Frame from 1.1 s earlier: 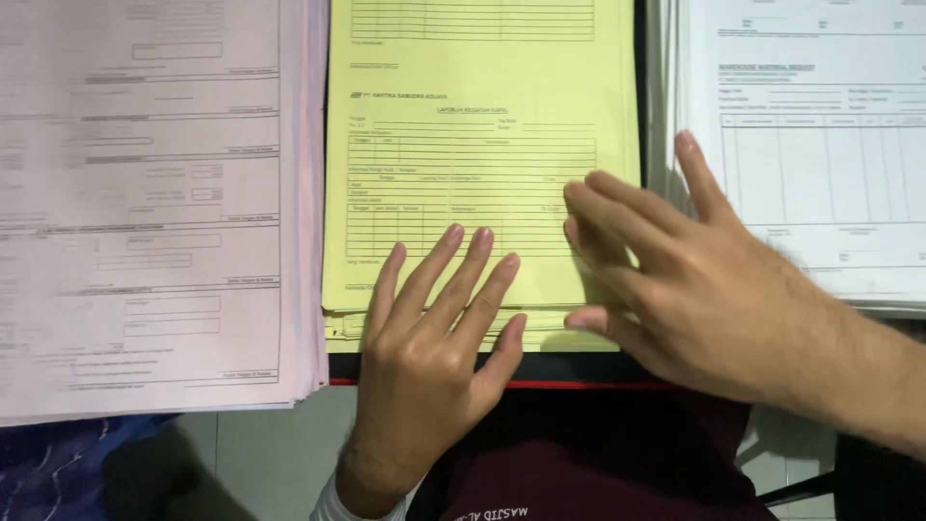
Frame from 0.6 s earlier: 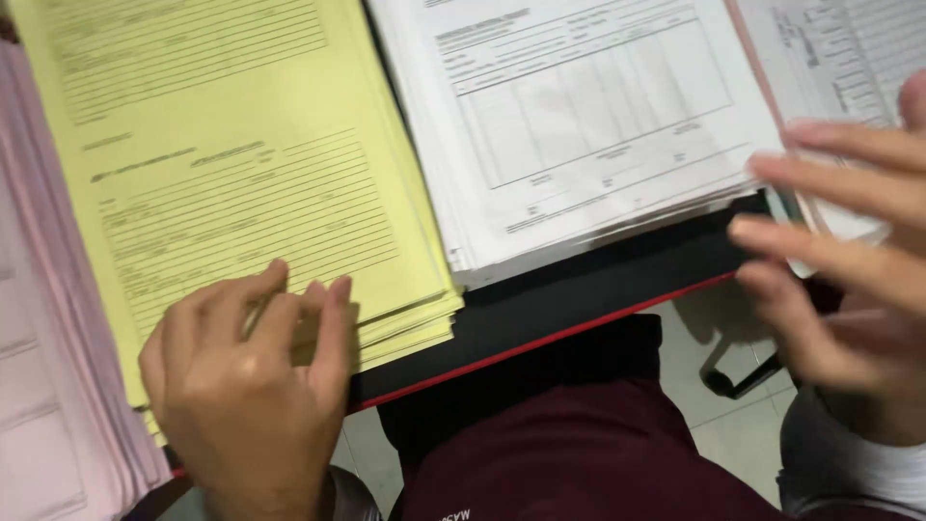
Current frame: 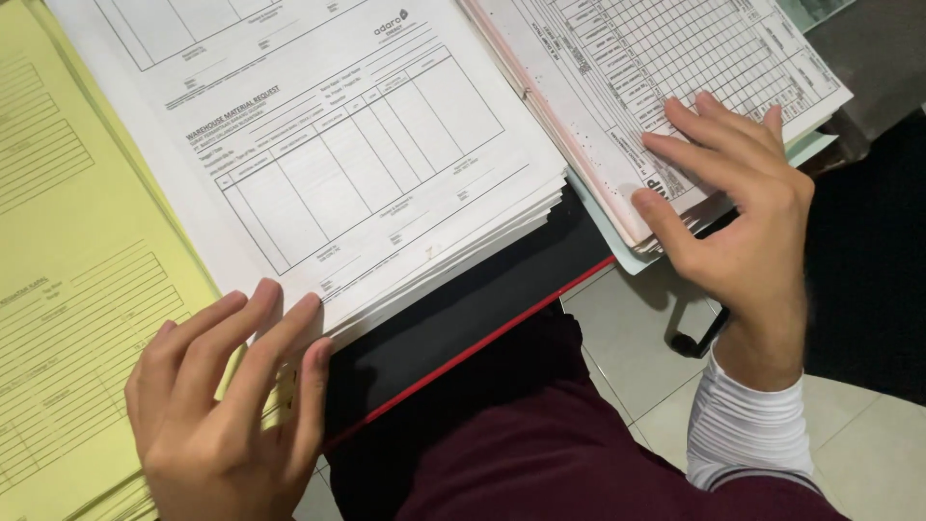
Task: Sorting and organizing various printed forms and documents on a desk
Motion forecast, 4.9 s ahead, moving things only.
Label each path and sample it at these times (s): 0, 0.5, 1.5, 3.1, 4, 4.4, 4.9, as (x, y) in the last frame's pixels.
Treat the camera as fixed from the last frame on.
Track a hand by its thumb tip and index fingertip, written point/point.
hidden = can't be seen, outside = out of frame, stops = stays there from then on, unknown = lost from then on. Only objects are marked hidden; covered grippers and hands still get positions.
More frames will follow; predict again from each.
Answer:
white grid form sheet: (666, 65) (668, 57) (328, 135) (294, 122) (308, 116) (296, 98) (296, 98)
left hand: (317, 323)/(309, 307) (316, 321)/(298, 306) (261, 375)/(278, 353) (357, 324)/(312, 281) (340, 327)/(316, 294) (358, 322)/(332, 282) (346, 322)/(339, 287)
right hand: (632, 187)/(648, 144) (740, 138)/(725, 100) (471, 220)/(418, 228) (384, 287)/(319, 231) (226, 88)/outside (457, 282)/(412, 197) (638, 196)/(631, 127)

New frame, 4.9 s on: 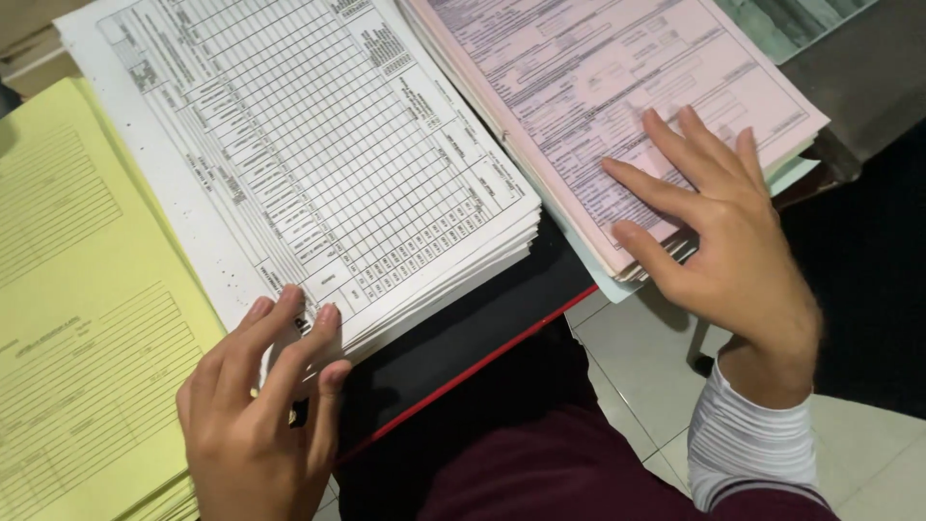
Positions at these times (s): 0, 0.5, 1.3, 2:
pink printed form sheet: (608, 75) (616, 75) (617, 83) (463, 144)
left hand: (341, 353)/(335, 321) (336, 351)/(331, 327) (336, 350)/(331, 328) (427, 342)/(414, 296)
right hand: (614, 230)/(605, 166) (710, 193)/(679, 121) (706, 203)/(676, 152) (582, 324)/(557, 287)

